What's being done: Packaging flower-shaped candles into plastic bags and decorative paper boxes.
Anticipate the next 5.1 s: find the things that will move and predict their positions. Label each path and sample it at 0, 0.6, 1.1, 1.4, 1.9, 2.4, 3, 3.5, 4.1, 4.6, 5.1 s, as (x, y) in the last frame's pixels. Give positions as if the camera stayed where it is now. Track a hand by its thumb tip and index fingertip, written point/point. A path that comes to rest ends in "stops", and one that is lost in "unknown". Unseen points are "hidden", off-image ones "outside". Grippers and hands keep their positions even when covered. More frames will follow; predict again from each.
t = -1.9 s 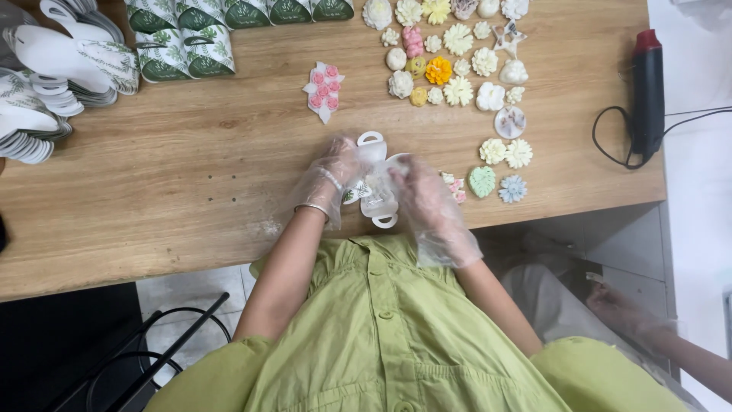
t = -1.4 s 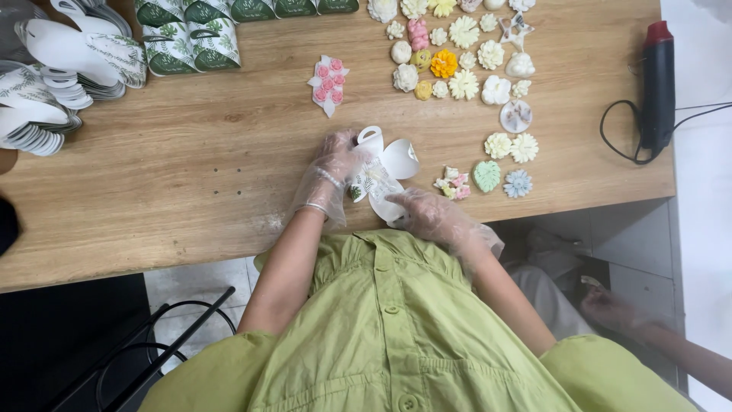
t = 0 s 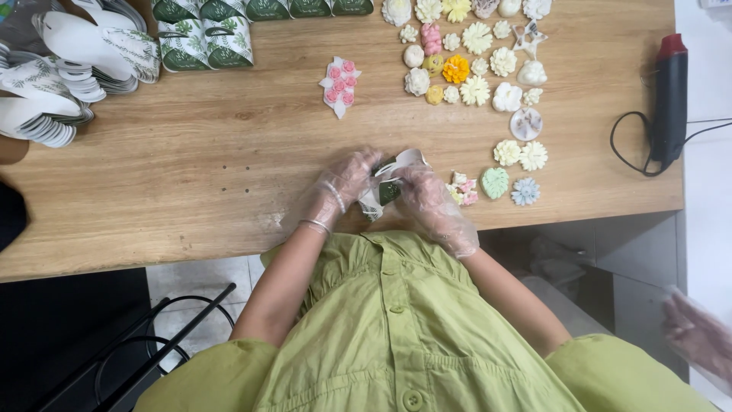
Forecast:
green and white paper box: (389, 185) (391, 186) (387, 179) (382, 179) (384, 177) (387, 175) (395, 169) (393, 170) (389, 176) stops
left hand: (382, 173)/(378, 150) (376, 174)/(382, 159) (363, 213)/(338, 151) (366, 202)/(358, 171) (374, 195)/(373, 164) (383, 193)/(384, 165) (390, 188)/(388, 165) stops
right hand: (404, 184)/(395, 175) (401, 196)/(392, 177) (403, 183)/(397, 171) (398, 185)/(387, 173) (396, 186)/(384, 171) (398, 184)/(391, 171) (401, 170)/(401, 182) (401, 171)/(402, 179) (410, 190)/(405, 161) (406, 186)/(406, 163) (400, 190)/(394, 166)

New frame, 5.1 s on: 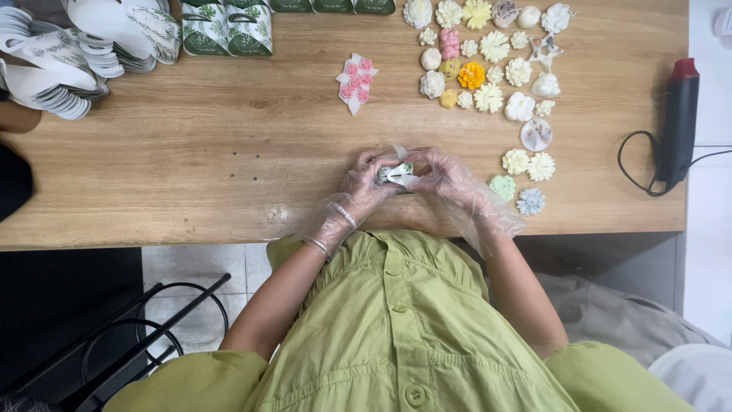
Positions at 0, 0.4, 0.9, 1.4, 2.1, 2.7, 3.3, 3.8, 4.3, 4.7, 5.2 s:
green and white paper box: (396, 175) (390, 173) (383, 173) (376, 177) (378, 178) (366, 176) (275, 31) (270, 20) (282, 8) stops
left hand: (400, 189)/(395, 162) (400, 186)/(390, 160) (390, 191)/(384, 158) (391, 203)/(372, 153) (392, 199)/(377, 156) (370, 197)/(363, 151) (302, 181)/(281, 155) (302, 183)/(284, 162) (298, 178)/(279, 158) (412, 101)/(380, 24) unknown
right hand: (411, 187)/(406, 162) (401, 184)/(400, 178) (387, 182)/(390, 171) (389, 192)/(376, 168) (385, 183)/(387, 173) (379, 177)/(376, 170) (268, 13)/(283, 13) (264, 12)/(274, 9) (277, 21)/outside unknown

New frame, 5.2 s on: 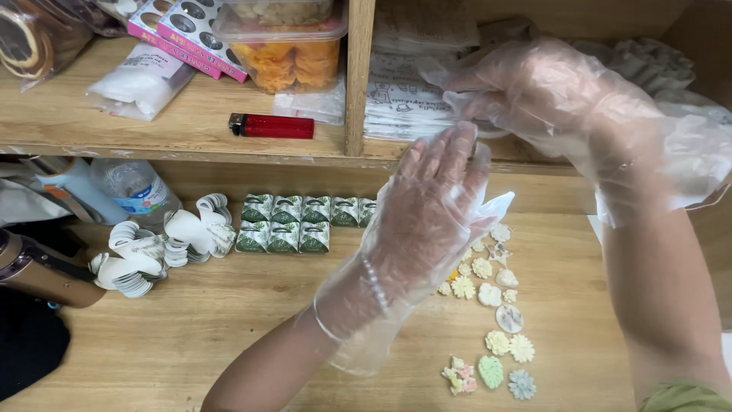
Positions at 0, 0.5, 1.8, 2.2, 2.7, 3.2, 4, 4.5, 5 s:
printed clear plastic bag: hidden hidden (375, 285) (396, 311) (422, 287) (395, 301) (398, 310) (391, 342) (391, 367)
left hand: (499, 220)/(484, 147) (496, 226)/(487, 147) (362, 285)/(367, 263) (377, 315)/(392, 305) (347, 295)/(342, 276) (346, 293)/(397, 285) (382, 316)/(388, 307) (390, 348)/(397, 329) (382, 372)/(396, 342)
right hand: (467, 107)/(455, 82) (444, 113)/(452, 99) (415, 326)/(420, 293) (422, 305)/(421, 300) (448, 293)/(446, 290) (407, 352)/(403, 339) (401, 371)/(396, 340) (400, 333)/(390, 308) (433, 309)/(426, 318)

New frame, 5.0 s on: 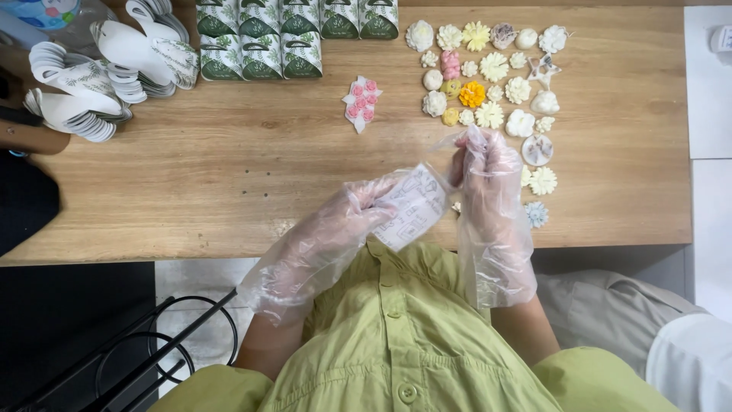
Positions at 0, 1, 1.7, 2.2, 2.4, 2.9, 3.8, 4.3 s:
printed clear plastic bag: (409, 207) (400, 189) (411, 149) (415, 186) (407, 187) (424, 183) (428, 201) (426, 215)
left hand: (399, 214)/(416, 177) (391, 207)/(377, 144) (375, 155)/(372, 162) (409, 180)/(425, 184) (406, 184)/(405, 193) (436, 221)/(439, 207) (402, 196)/(401, 198) (430, 251)/(438, 163)
right hand: (470, 136)/(458, 147) (414, 191)/(412, 176) (448, 184)/(465, 171) (422, 179)/(407, 176) (411, 184)/(398, 183) (430, 197)/(429, 173) (444, 187)/(437, 168) (418, 199)/(412, 186)

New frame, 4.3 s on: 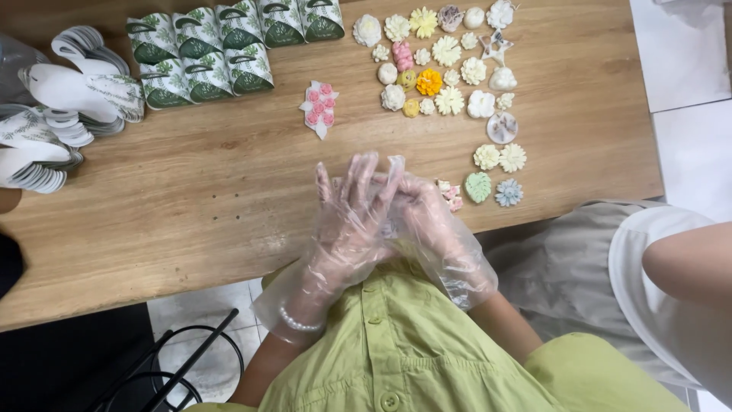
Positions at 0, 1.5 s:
printed clear plastic bag: (395, 212) (296, 234)
cream flower candle: (486, 157) (459, 144)
left hand: (401, 247)/(389, 162) (380, 227)/(366, 192)
right hand: (382, 198)/(375, 186) (451, 150)/(467, 150)

